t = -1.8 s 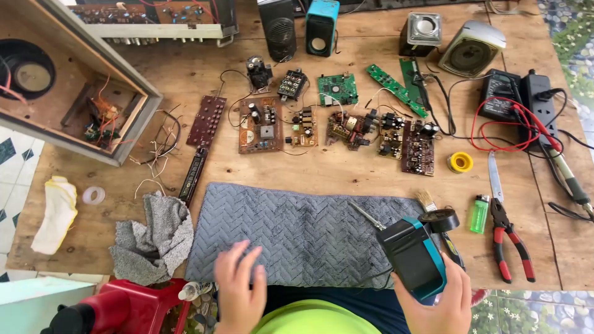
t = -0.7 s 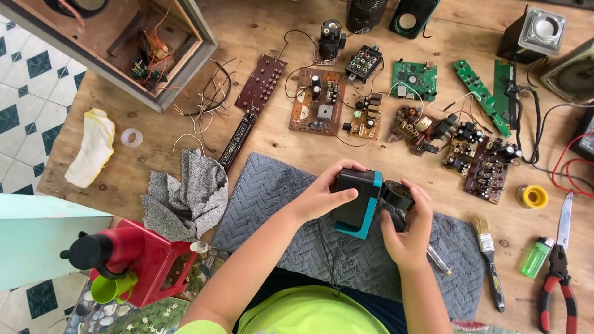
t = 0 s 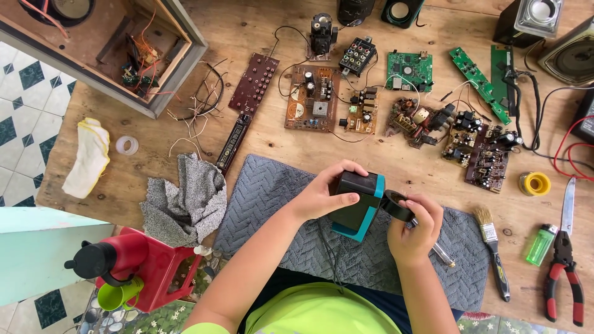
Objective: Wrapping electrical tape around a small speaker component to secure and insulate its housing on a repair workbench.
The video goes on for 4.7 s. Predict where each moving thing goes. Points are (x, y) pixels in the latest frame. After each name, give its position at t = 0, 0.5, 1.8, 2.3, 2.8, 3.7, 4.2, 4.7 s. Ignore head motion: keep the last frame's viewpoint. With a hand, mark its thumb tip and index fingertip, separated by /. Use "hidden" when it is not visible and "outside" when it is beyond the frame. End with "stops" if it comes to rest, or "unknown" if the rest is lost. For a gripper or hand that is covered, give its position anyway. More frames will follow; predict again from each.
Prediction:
small black and teal speaker: (357, 204) (359, 207) (367, 208) (380, 222) (380, 222) (380, 222) (396, 232) (395, 236)
black electrical tape roll: (398, 206) (402, 206) (415, 199) (420, 194) (428, 198) (427, 198) (427, 187) (412, 182)
left hand: (359, 201)/(364, 176) (359, 209)/(364, 179) (366, 192)/(369, 171) (360, 172)/(353, 174) (444, 207)/(443, 175) (431, 208)/(437, 193) (432, 198)/(435, 182) (419, 195)/(406, 192)
right hand: (405, 200)/(410, 200) (411, 194)/(415, 205) (426, 190)/(429, 197) (425, 203)/(432, 193) (433, 206)/(443, 194) (428, 221)/(453, 198) (359, 221)/(396, 200) (367, 241)/(393, 197)

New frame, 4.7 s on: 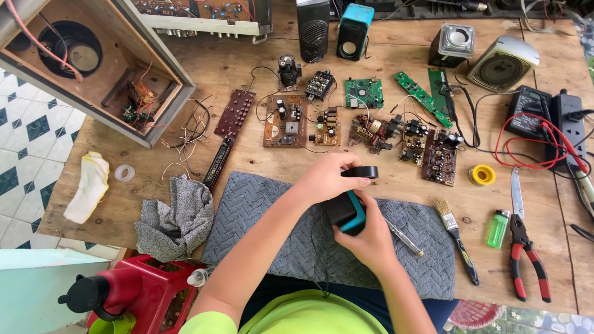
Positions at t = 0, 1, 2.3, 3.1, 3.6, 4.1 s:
small black and teal speaker: (345, 212) (345, 218) (357, 207) stops
black electrical tape roll: (361, 172) (341, 179) (347, 177) stops
left hand: (368, 182)/(358, 181) (343, 177)/(350, 178) (346, 209)/(358, 171) stops
right hand: (336, 231)/(354, 191) (358, 249)/(355, 207) (500, 203)/(505, 195) (513, 203)/(515, 205) (517, 200)/(522, 201) (520, 204)/(519, 206)

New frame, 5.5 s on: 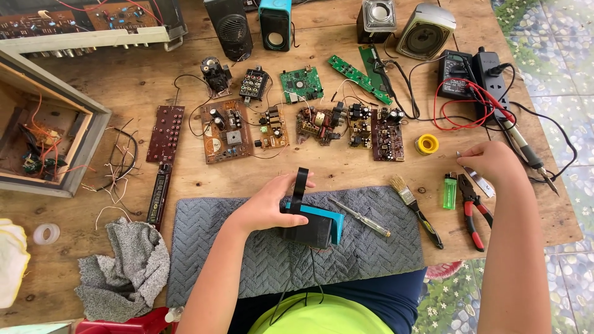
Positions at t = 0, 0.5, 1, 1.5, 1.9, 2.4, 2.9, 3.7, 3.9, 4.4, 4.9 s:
flat metal knife blade: (477, 178) (484, 187) (484, 183) (484, 178) (396, 223) (334, 284) (330, 235) (311, 200) stops
left hand: (307, 220)/(314, 177) (307, 219)/(314, 183) (306, 219)/(313, 177) (307, 219)/(313, 178) (303, 221)/(312, 178) (302, 222)/(309, 179) (300, 222)/(309, 178) (301, 229)/(303, 175) (301, 229)/(303, 176) (300, 233)/(306, 175) (301, 235)/(306, 175)
right hand: (461, 160)/(460, 165) (463, 161)/(466, 165) (474, 168)/(472, 157) (489, 163)/(488, 158) (410, 207)/(391, 211) (331, 265)/(319, 275) (343, 253)/(347, 252) (331, 206)/(323, 199) (333, 206)/(323, 199) (335, 204)/(324, 199) (339, 205)/(328, 199)

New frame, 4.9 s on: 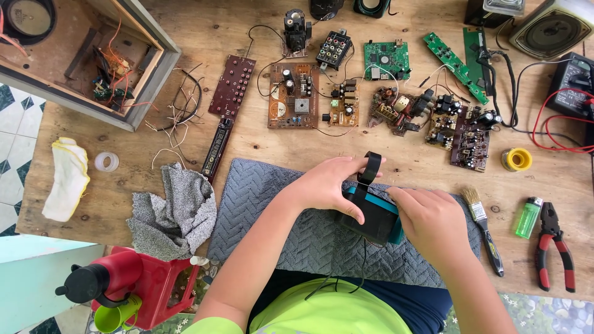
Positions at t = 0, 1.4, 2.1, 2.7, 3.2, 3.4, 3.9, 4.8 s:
small black and teal speaker: (373, 217) (378, 211) (377, 209) (377, 207) (381, 208) (380, 210) (385, 211) (384, 204)
black electrical tape roll: (370, 167) (371, 164) (370, 162) (371, 162) (370, 163) (371, 160) (367, 152) (367, 147)
flat metal knife blade: (377, 188) (379, 186) (377, 185) (375, 184) (380, 187) (378, 189) (396, 188) hidden
left hand: (366, 230)/(380, 166) (370, 229)/(380, 158) (370, 232)/(378, 153) (375, 233)/(379, 158) (371, 229)/(385, 151) (372, 232)/(383, 147) (373, 230)/(376, 136) (375, 227)/(376, 142)
right hand: (404, 204)/(392, 195) (403, 197)/(392, 190) (403, 195)/(392, 187) (398, 192)/(392, 188) (414, 187)/(399, 189) (405, 188)/(392, 188) (419, 192)/(414, 189) (369, 185)/(366, 181)

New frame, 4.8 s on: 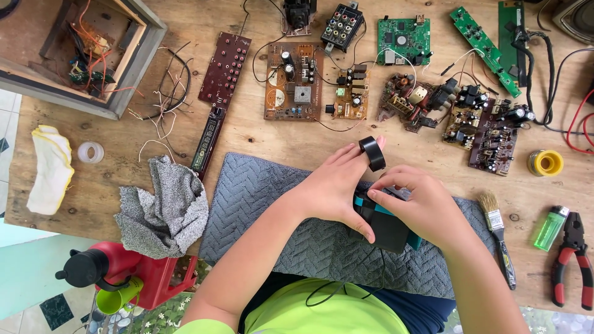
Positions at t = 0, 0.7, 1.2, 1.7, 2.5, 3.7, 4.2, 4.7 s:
small black and teal speaker: (388, 223) (385, 221) (378, 209) (377, 210) (373, 214) (404, 260) stops
black electrical tape roll: (372, 154) (371, 153) (370, 152) (370, 153) (371, 159) (393, 235) (408, 304) (422, 274)
left hand: (376, 249)/(382, 147) (377, 248)/(383, 142) (372, 243)/(381, 136) (373, 244)/(382, 137) (376, 254)/(382, 145) (392, 263)/(416, 259) (395, 316)/outside (415, 332)/(412, 305)
right hand: (372, 195)/(369, 190) (369, 190)/(365, 191) (373, 212)/(367, 199) (367, 212)/(366, 196) (393, 206)/(369, 197) (455, 277)/(458, 251) (425, 310)/(423, 267) (439, 275)/(421, 269)

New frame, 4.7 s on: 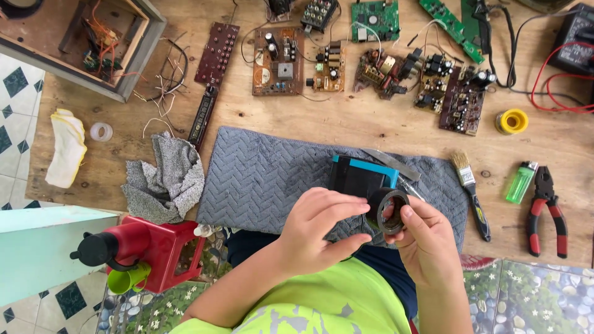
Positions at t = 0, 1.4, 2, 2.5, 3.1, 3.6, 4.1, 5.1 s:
small black and teal speaker: (363, 178) (363, 178) (363, 178) (363, 178) (363, 178) (363, 178) (356, 188) (341, 179)
black electrical tape roll: (390, 211) (381, 216) (394, 210) (392, 212) (391, 217) (430, 210) (412, 193) (386, 208)
left hand: (369, 236)/(365, 211) (346, 215)/(350, 219) (371, 219)/(367, 209) (364, 216)/(362, 213) (357, 219)/(359, 217) (354, 219)/(349, 149) (352, 214)/(341, 176) (350, 200)/(352, 179)
right hand: (403, 209)/(389, 207) (396, 221)/(387, 195) (409, 217)/(402, 193) (406, 219)/(402, 197) (408, 220)/(401, 200) (441, 219)/(449, 200) (410, 208)/(428, 189) (380, 223)/(400, 206)

